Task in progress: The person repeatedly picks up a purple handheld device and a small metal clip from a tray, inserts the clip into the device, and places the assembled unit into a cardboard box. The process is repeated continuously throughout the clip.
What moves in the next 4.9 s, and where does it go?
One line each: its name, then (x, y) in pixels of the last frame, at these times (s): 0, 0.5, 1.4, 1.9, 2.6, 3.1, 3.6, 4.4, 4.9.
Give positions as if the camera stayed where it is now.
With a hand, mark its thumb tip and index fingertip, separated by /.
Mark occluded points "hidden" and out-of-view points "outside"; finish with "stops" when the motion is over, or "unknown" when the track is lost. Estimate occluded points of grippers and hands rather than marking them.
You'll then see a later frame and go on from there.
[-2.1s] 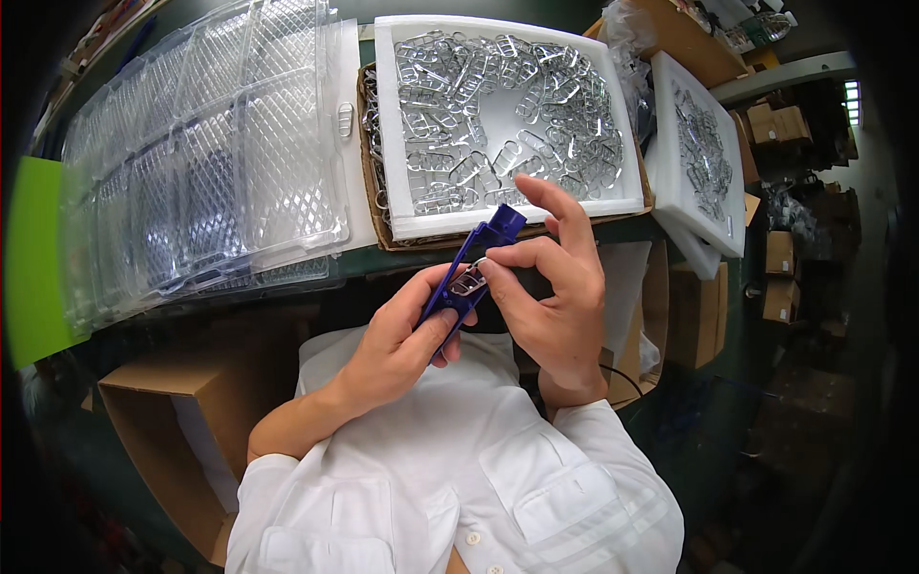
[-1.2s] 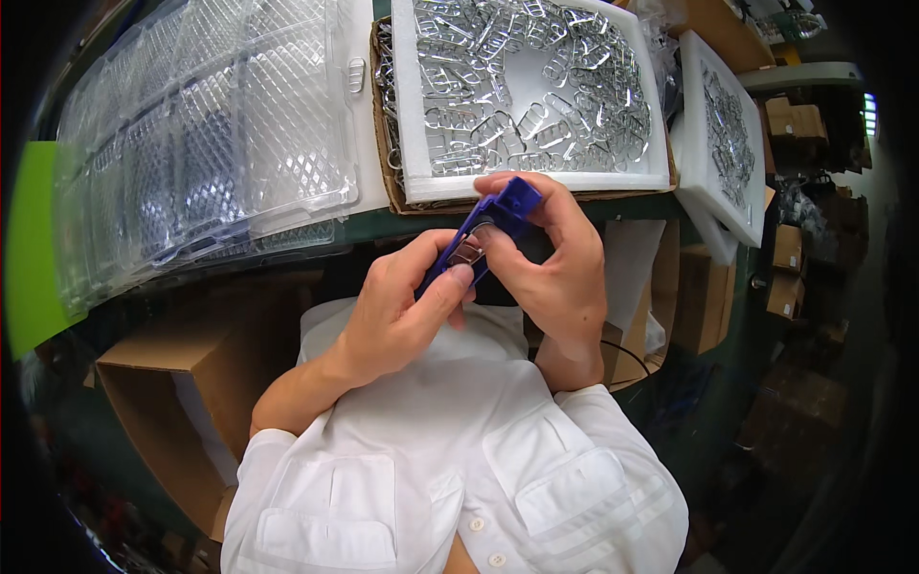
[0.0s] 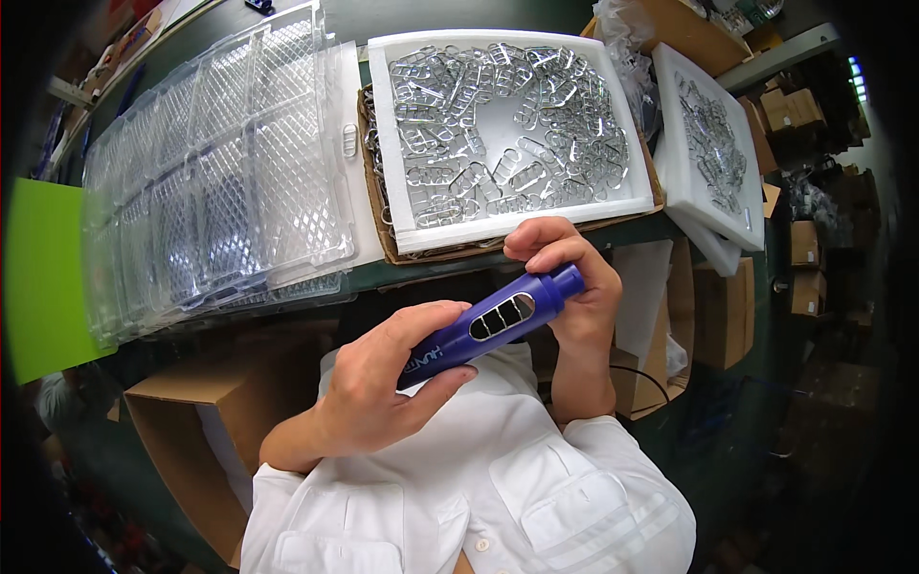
purple plastic device housing: (488, 324) (431, 119) hidden hidden hidden hidden hidden hidden hidden
purple plastic device housing: hidden hidden hidden hidden (237, 440) (236, 409) (190, 477) (434, 331) (422, 310)
oval silver metal clip: hidden hidden hidden (566, 112) (594, 152) (607, 170) (512, 230) (434, 328) (423, 319)
left hand: (465, 371)/(459, 304) (407, 151)/(415, 88) (125, 410)/(119, 398) (322, 487)/(299, 480) (223, 452)/(217, 445) (240, 424)/(222, 409) (182, 485)/(174, 454) (417, 361)/(444, 321) (416, 337)/(429, 317)
right hand: (514, 298)/(529, 265) (547, 256)/(554, 232) (516, 165)/(516, 142) (560, 120)/(570, 122) (590, 157)/(591, 153) (612, 174)/(611, 156) (519, 219)/(521, 196) (441, 311)/(445, 301) (430, 305)/(434, 296)

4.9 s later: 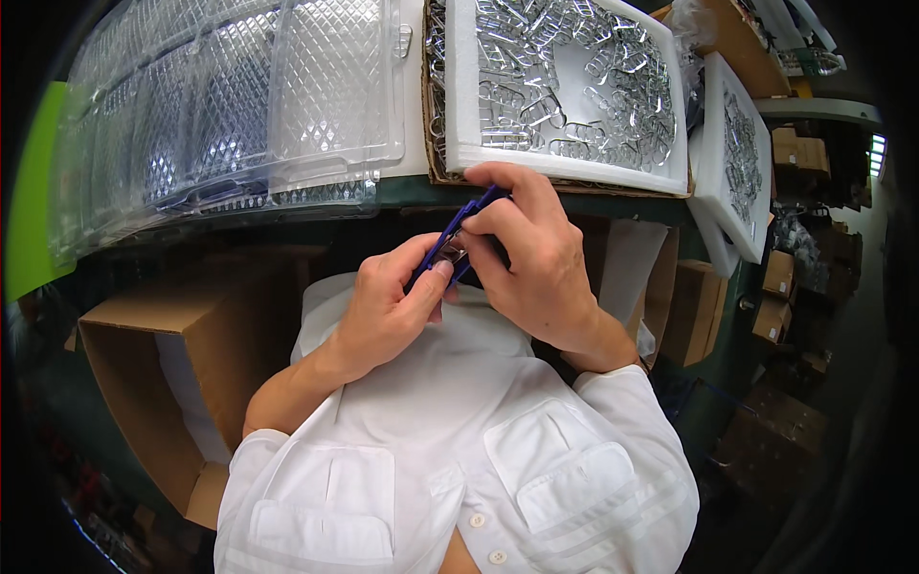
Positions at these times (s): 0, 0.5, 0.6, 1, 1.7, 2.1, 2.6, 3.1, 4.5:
purple plastic device housing: (452, 241) (471, 231) (472, 234) (470, 229) (515, 283) (516, 228) outside hidden hidden
oval silver metal clip: (452, 251) (470, 235) (470, 236) (468, 235) (533, 278) (522, 223) outside hidden hidden
left hand: (447, 270)/(461, 249) (464, 249)/(468, 259) (463, 249)/(469, 258) (460, 244)/(464, 258) (470, 326)/(498, 258) (484, 286)/(530, 217) outside (84, 327)/(79, 313) (202, 372)/(205, 373)
right hand: (473, 235)/(486, 224) (482, 224)/(497, 191) (481, 226)/(496, 194) (480, 223)/(498, 195) (555, 255)/(577, 230) (575, 232)/(600, 205) (629, 206)/(643, 194) (602, 106)/(607, 96) (654, 129)/(652, 104)

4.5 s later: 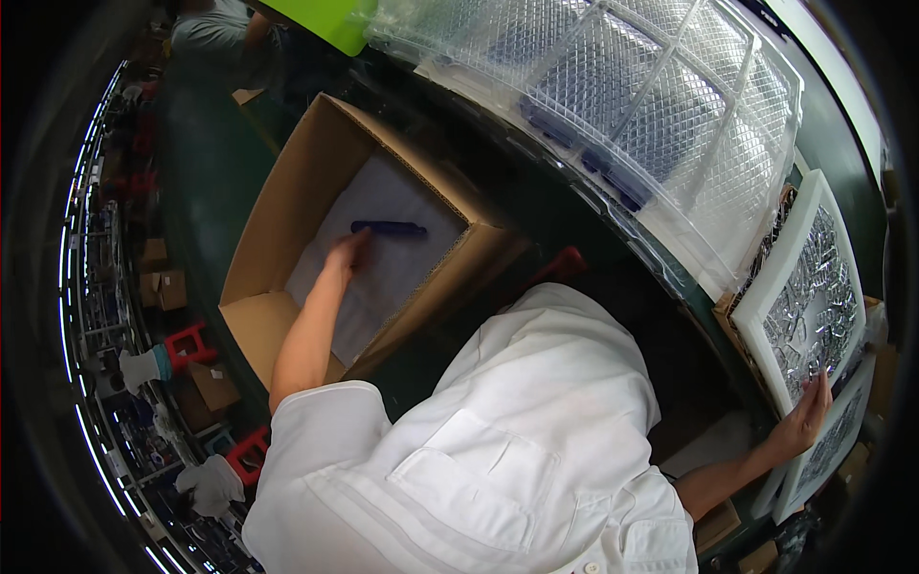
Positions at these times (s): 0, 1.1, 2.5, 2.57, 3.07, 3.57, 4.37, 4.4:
purple plastic device housing: (388, 228) (693, 359) (716, 366) (717, 368) (709, 350) (718, 377) (731, 414) (732, 413)
oval silver metal clip: (818, 376) (741, 383) (710, 370) (710, 371) (702, 356) (718, 377) (736, 420) (737, 419)
left hand: (366, 232)/(365, 235) (701, 335)/(707, 339) (704, 369)/(698, 373) (706, 367)/(699, 374) (689, 350)/(689, 350) (687, 380)/(693, 377) (688, 417)/(740, 387) (690, 417)/(740, 387)
right hand: (815, 386)/(826, 370) (754, 382)/(767, 378) (723, 368)/(751, 356) (723, 368)/(752, 353) (720, 352)/(744, 348) (742, 372)/(770, 357) (748, 420)/(783, 413) (749, 419)/(783, 412)

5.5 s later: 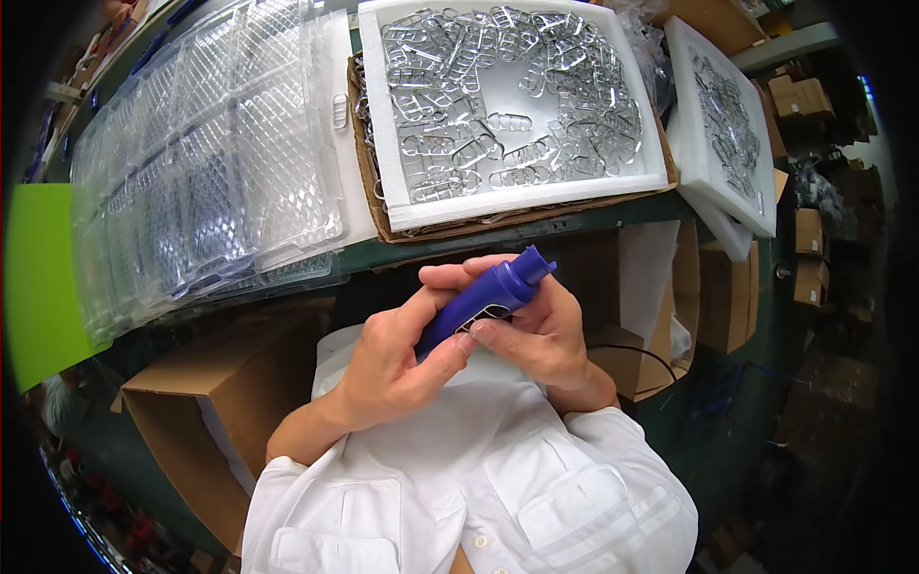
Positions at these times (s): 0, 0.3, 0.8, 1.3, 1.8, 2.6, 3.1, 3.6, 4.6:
purple plastic device housing: (481, 301) (492, 349) (466, 371) (412, 380) (400, 275) (450, 244) (452, 233) (440, 260) (379, 281)
oval silver metal clip: (484, 319) (489, 323) (469, 290) hidden hidden hidden hidden hidden hidden
oval silver metal clip: hidden hidden hidden hidden hidden hidden (610, 109) (466, 269) (441, 282)
left hand: (466, 340)/(467, 309) (470, 338)/(480, 315) (447, 303)/(458, 299) (418, 296)/(426, 293) (396, 261)/(373, 235) (379, 260)/(435, 244) (391, 248)/(449, 240) (437, 306)/(459, 252) (418, 309)/(443, 273)
right hand: (476, 332)/(466, 251) (485, 327)/(479, 249) (451, 300)/(466, 246) (428, 304)/(426, 249) (419, 250)/(417, 209) (730, 132)/(736, 120) (631, 118)/(624, 95) (497, 256)/(494, 233) (450, 258)/(469, 219)

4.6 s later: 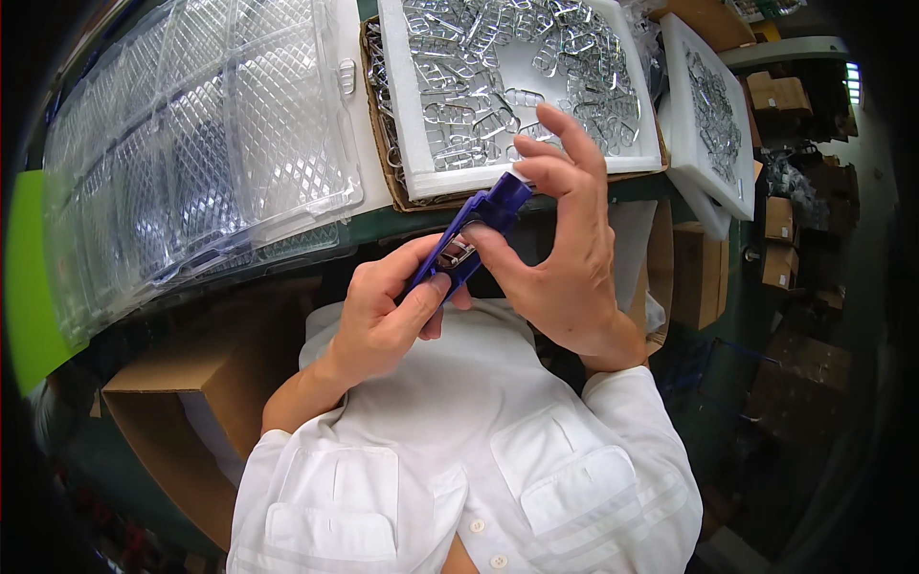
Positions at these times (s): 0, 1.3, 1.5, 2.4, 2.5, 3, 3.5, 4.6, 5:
purple plastic device housing: (464, 241) (515, 285) (524, 284) outside outside hidden hidden hidden hidden
oval silver metal clip: (455, 253) (492, 263) (494, 264) outside hidden hidden hidden hidden hidden
left hand: (439, 279)/(463, 242) (450, 331)/(444, 250) (446, 330)/(447, 257) outside outside (209, 445)/(203, 437) (320, 461)/(307, 460) (227, 397)/(224, 413) (215, 411)/(221, 409)
right hand: (479, 227)/(505, 187) (531, 241)/(538, 207) (529, 236)/(539, 203) (584, 203)/(593, 179) (598, 204)/(608, 180) (575, 101)/(565, 83) (585, 75)/(580, 58) (630, 116)/(631, 97) (620, 128)/(618, 115)

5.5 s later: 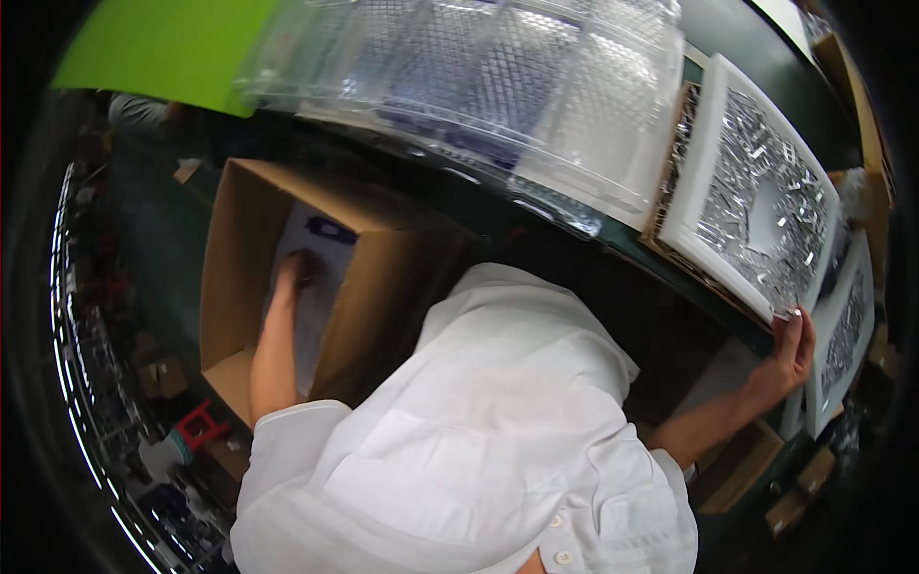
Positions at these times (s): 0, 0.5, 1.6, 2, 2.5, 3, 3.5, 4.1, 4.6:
purple plastic device housing: (330, 231) hidden (656, 322) (649, 310) (650, 308) (645, 304) (671, 346) stops
oval silver metal clip: (787, 314) (771, 303) (675, 325) (645, 313) (641, 311) (636, 307) (677, 341) (679, 351) (670, 359)
left hand: (305, 246)/(314, 253) (325, 209)/(339, 217) (630, 342)/(665, 307) (617, 335)/(652, 299) (623, 321)/(645, 305) (626, 308)/(625, 322) (625, 360)/(668, 314) (626, 370)/(665, 330) (644, 366)/(650, 344)
right hand: (798, 321)/(800, 309) (784, 315)/(792, 305) (689, 327)/(702, 323) (674, 310)/(685, 315) (673, 301)/(703, 290) (650, 305)/(670, 292) (690, 347)/(715, 328) (689, 351)/(716, 315) (675, 364)/(713, 323)

